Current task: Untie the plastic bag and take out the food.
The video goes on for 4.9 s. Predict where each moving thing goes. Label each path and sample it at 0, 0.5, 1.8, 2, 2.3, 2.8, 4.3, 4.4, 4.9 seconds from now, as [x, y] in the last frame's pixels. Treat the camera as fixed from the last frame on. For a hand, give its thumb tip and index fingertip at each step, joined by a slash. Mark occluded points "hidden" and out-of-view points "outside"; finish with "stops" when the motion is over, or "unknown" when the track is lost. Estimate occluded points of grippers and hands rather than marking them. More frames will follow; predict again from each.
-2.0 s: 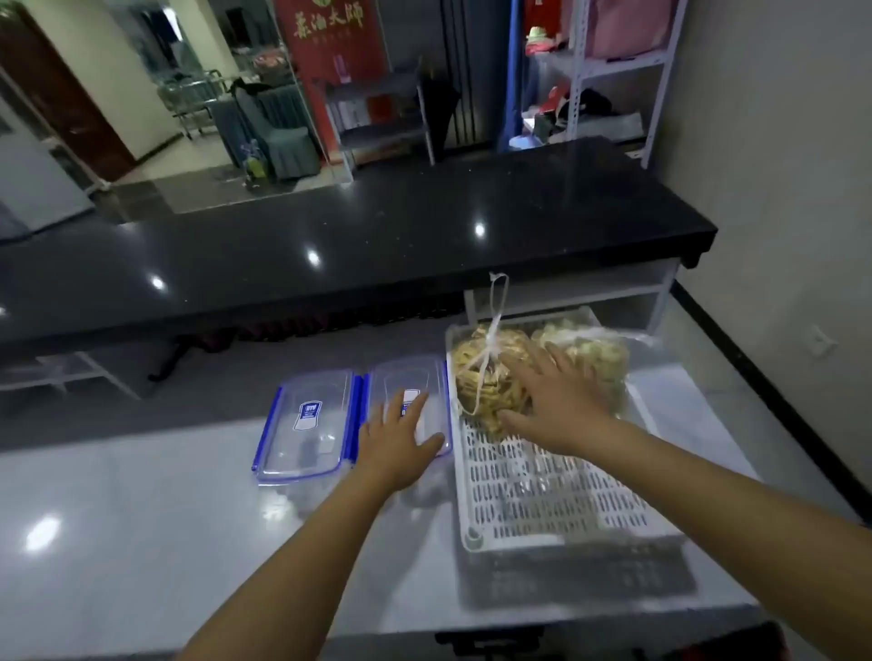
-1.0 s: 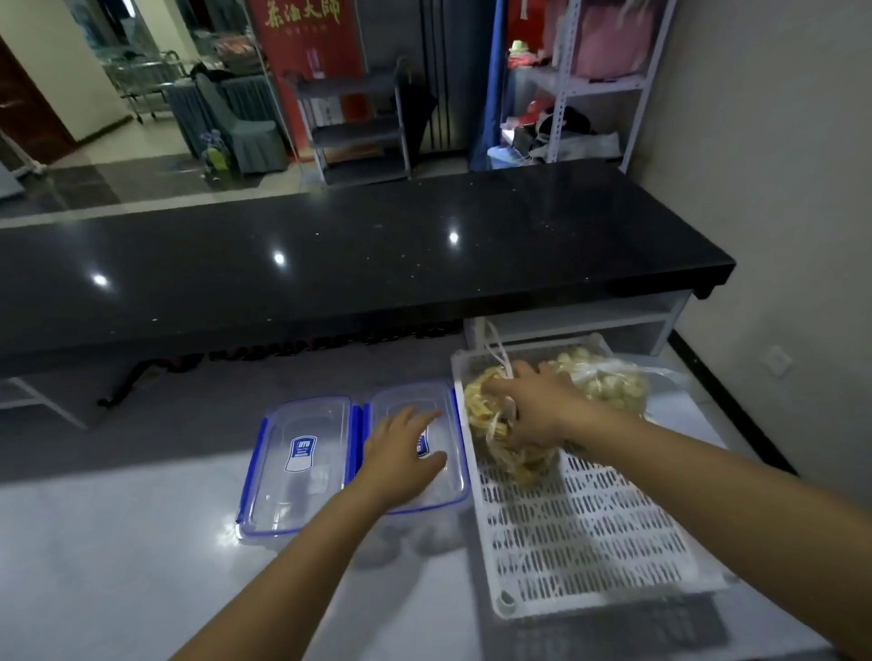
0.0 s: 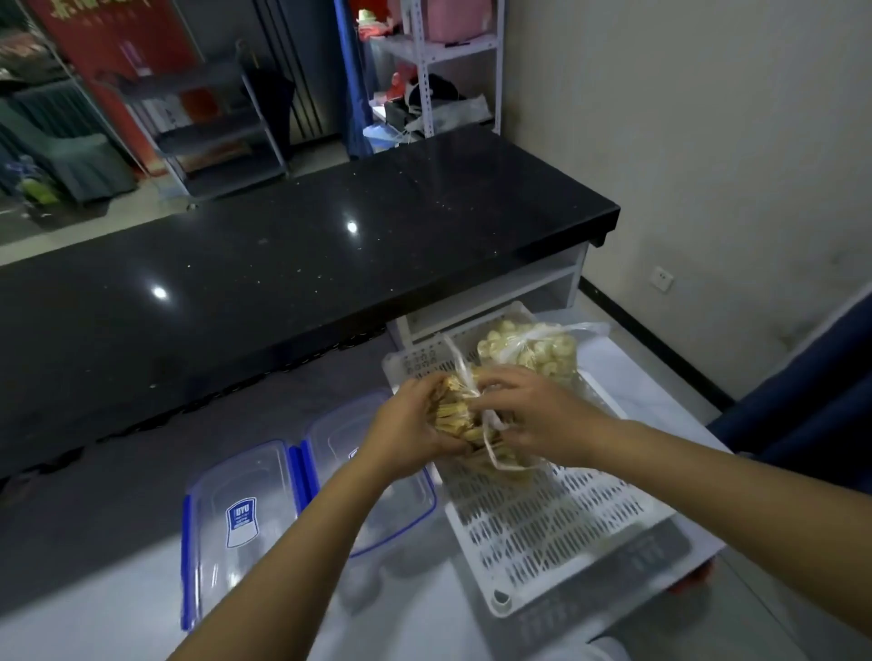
clear plastic bag of yellow food strips: [470, 418] [540, 466] [567, 493] [571, 497] [568, 485] [550, 470] [584, 476] [587, 473] [587, 459]
left hand: [472, 448]/[454, 377] [548, 517]/[509, 431] [547, 469]/[541, 454] [560, 479]/[557, 452] [544, 467]/[547, 451] [523, 479]/[522, 461] [494, 415]/[459, 373] [493, 413]/[466, 359] [551, 409]/[476, 318]
right hand: [497, 431]/[468, 403] [587, 490]/[551, 454] [574, 451]/[553, 434] [576, 462]/[550, 454] [581, 439]/[563, 435] [600, 432]/[587, 426] [636, 343]/[621, 332] [643, 324]/[628, 312] [742, 267]/[650, 254]

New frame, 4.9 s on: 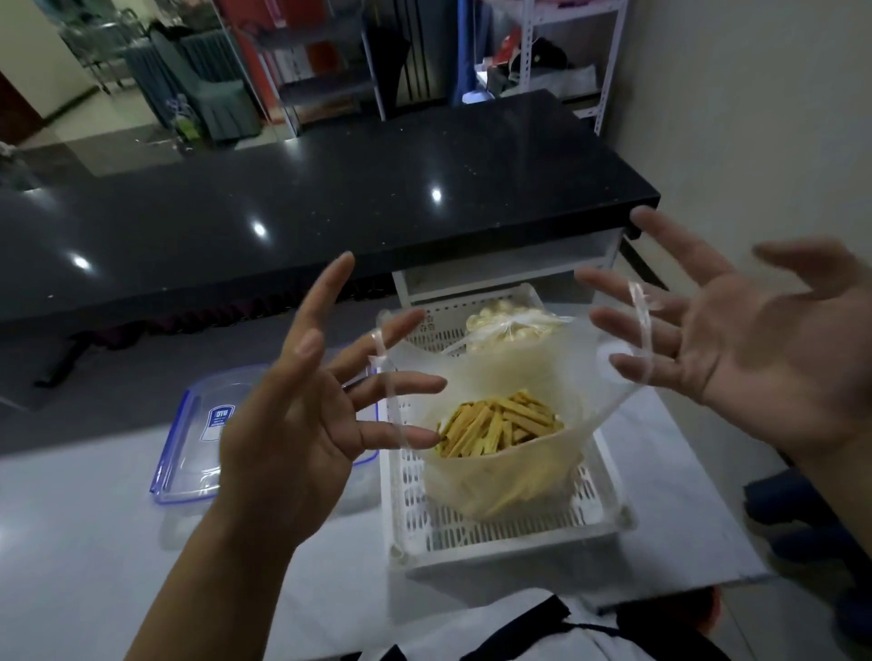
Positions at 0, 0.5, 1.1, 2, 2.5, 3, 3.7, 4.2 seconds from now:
clear plastic bag of yellow food strips: [499, 443] [517, 461] stops
clear plastic bag of pale round food pieces: [510, 328] [510, 328] [510, 328] [484, 342] [454, 369] [458, 367] [451, 359] [463, 366]
left hand: [343, 344]/[359, 259] [395, 402]/[423, 325] [379, 267]/[414, 302] [483, 364]/[473, 300] [442, 351]/[433, 340] [440, 355]/[443, 340] [385, 342]/[392, 325] [451, 356]/[448, 334]
right hand: [700, 262]/[612, 235] [693, 296]/[594, 310] [629, 258]/[595, 280] [499, 342]/[497, 296] [474, 356]/[462, 332] [460, 346]/[457, 350] [492, 320]/[492, 318] [467, 360]/[466, 356]

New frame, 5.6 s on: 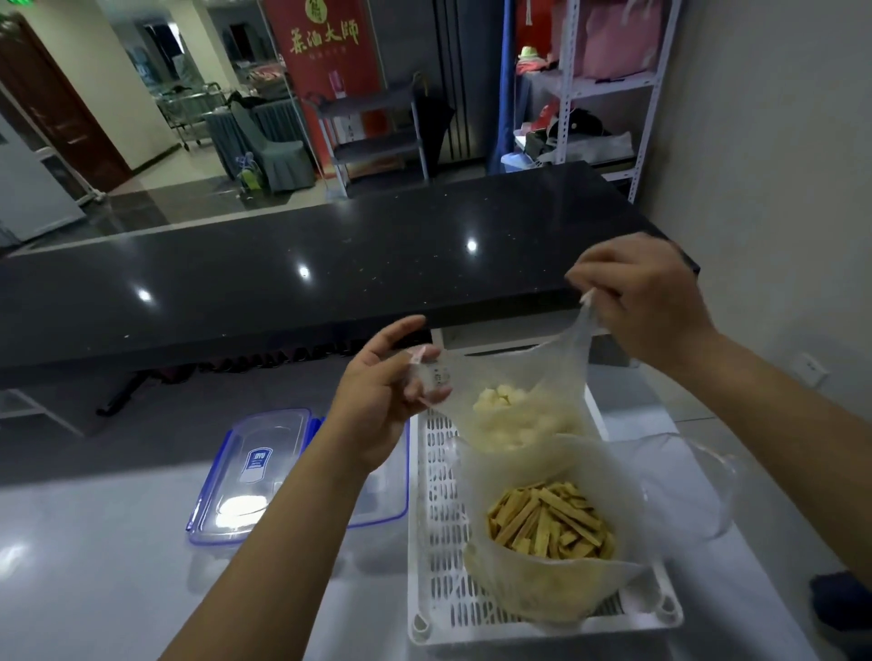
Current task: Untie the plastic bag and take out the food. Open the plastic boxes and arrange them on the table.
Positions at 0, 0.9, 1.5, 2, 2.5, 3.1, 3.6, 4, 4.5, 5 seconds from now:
clear plastic bag of pale round food pieces: [518, 406] [515, 394] [521, 393] [494, 404] stops
clear plastic box with blue latches: [251, 487] [251, 487] [251, 487] [251, 487] [251, 487] [207, 518] [165, 565] [187, 567] [196, 564] [207, 556]
clear lid with blue rim and label: [253, 470] [253, 470] [253, 470] [253, 470] [253, 470] [210, 503] [168, 552] [188, 551] [195, 548] [165, 554]
left hand: [413, 359]/[427, 325] [415, 267]/[439, 268] [432, 265]/[450, 271] [358, 481]/[333, 393] [261, 576]/[223, 500] [211, 607]/[180, 525] [103, 593]/[113, 544] [115, 595]/[135, 556] [113, 595]/[129, 556] outside/[115, 551]
right hand: [587, 276]/[576, 278] [632, 218]/[581, 245] [616, 238]/[588, 260] [373, 474]/[370, 352] outside/[168, 563] [207, 591]/[245, 517] [196, 584]/[226, 546] [215, 592]/[229, 563] [223, 590]/[234, 561] outside/[195, 553]

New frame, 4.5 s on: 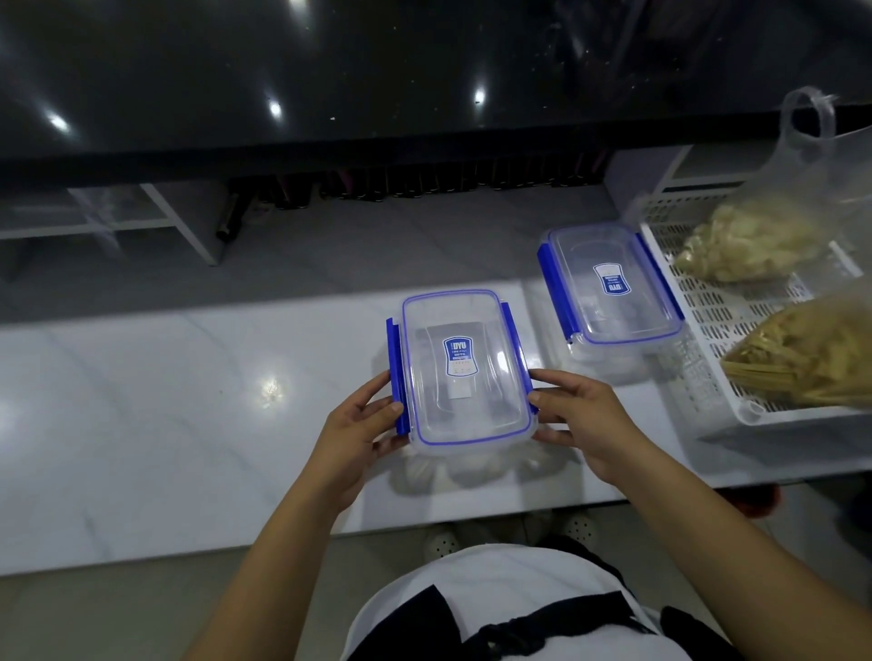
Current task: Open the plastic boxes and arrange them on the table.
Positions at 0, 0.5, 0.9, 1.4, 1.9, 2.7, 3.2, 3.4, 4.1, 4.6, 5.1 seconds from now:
clear plastic box with blue latches: [462, 380] [460, 375] [460, 375] [460, 375] [460, 375] [460, 375] [460, 375] [460, 386] [369, 351] [321, 351] [317, 352]
clear lid with blue rim and label: [461, 365] [461, 366] [462, 363] [379, 341] [145, 364] [127, 375] stops
left hand: [398, 405]/[396, 373] [460, 457]/[417, 361] [468, 453]/[422, 361] [390, 434]/[330, 341] [132, 448]/[102, 368] [101, 439]/[73, 363] [295, 435]/[298, 350] [385, 389]/[380, 348] [320, 347]/[317, 330] [235, 340]/[245, 327] [457, 412]/[434, 319]
right hand: [530, 396]/[524, 373] [505, 453]/[513, 362] [491, 447]/[500, 362] [417, 426]/[416, 337] [142, 438]/[158, 360] [125, 440]/[142, 372] [412, 383]/[463, 336] [522, 373]/[531, 351] [418, 328]/[417, 307] [348, 336]/[360, 313] [567, 332]/[601, 289]

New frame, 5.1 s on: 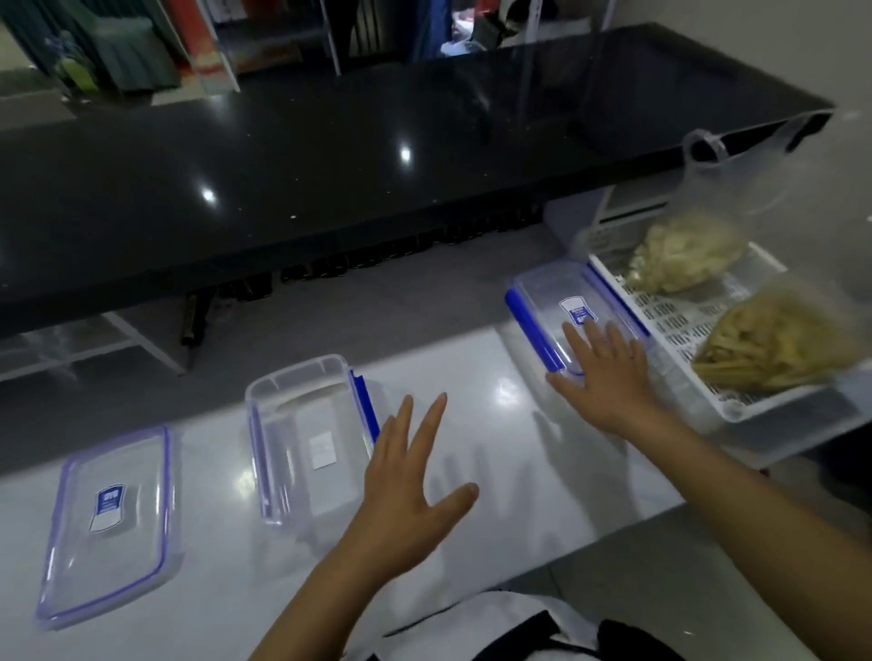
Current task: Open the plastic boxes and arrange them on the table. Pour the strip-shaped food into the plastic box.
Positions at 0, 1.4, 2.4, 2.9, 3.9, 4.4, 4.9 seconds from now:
clear plastic box with blue latches: [572, 324] [535, 425] [509, 366] stops
clear lid with blue rim and label: [578, 312] [529, 414] [513, 362] [447, 364] [123, 508] stops
left hand: [475, 478]/[434, 391] [500, 480]/[491, 454] [545, 437]/[495, 372] [482, 459]/[414, 384] [96, 607]/[55, 532] [98, 603]/[55, 526] [302, 616]/[273, 482]
right hand: [551, 368]/[570, 322] [637, 441]/[621, 425] [569, 429]/[555, 353] [502, 453]/[493, 364] [81, 606]/[123, 508] [119, 599]/[122, 503] [390, 641]/[424, 511]

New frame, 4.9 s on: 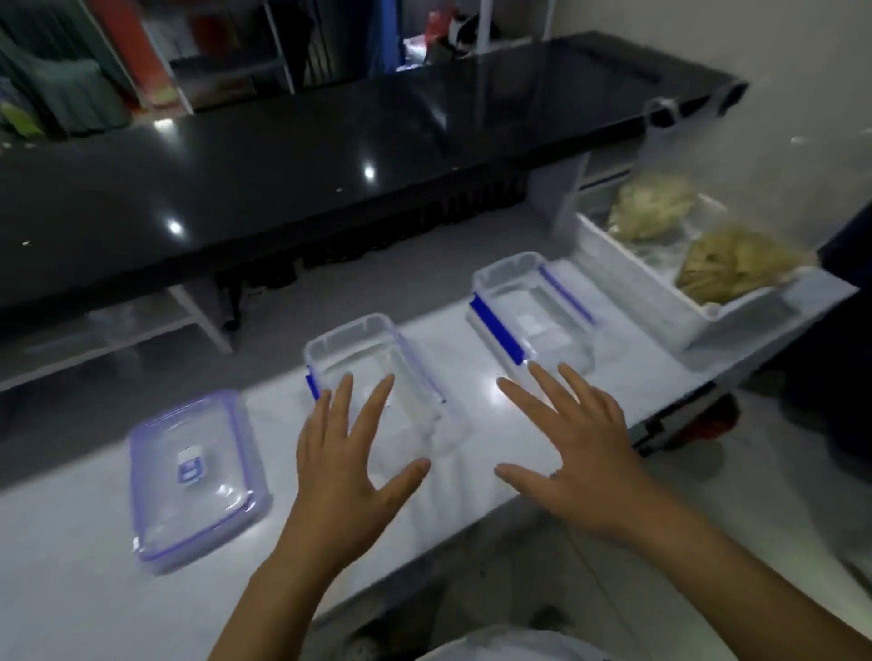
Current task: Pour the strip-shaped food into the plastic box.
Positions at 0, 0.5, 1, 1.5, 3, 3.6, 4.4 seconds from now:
clear plastic bag of yellow food strips: [733, 262] [733, 262] [733, 262] [822, 201] [667, 235] [626, 226] [598, 211]
left hand: [433, 457]/[386, 369] [731, 370]/[725, 283] [807, 164]/[788, 81] outside/[861, 51] [565, 194]/[501, 173] [496, 278]/[445, 276] [485, 298]/[443, 293]
right hand: [504, 464]/[511, 372] outside outside outside [735, 216]/[695, 211] [663, 220]/[643, 196] [632, 207]/[622, 166]

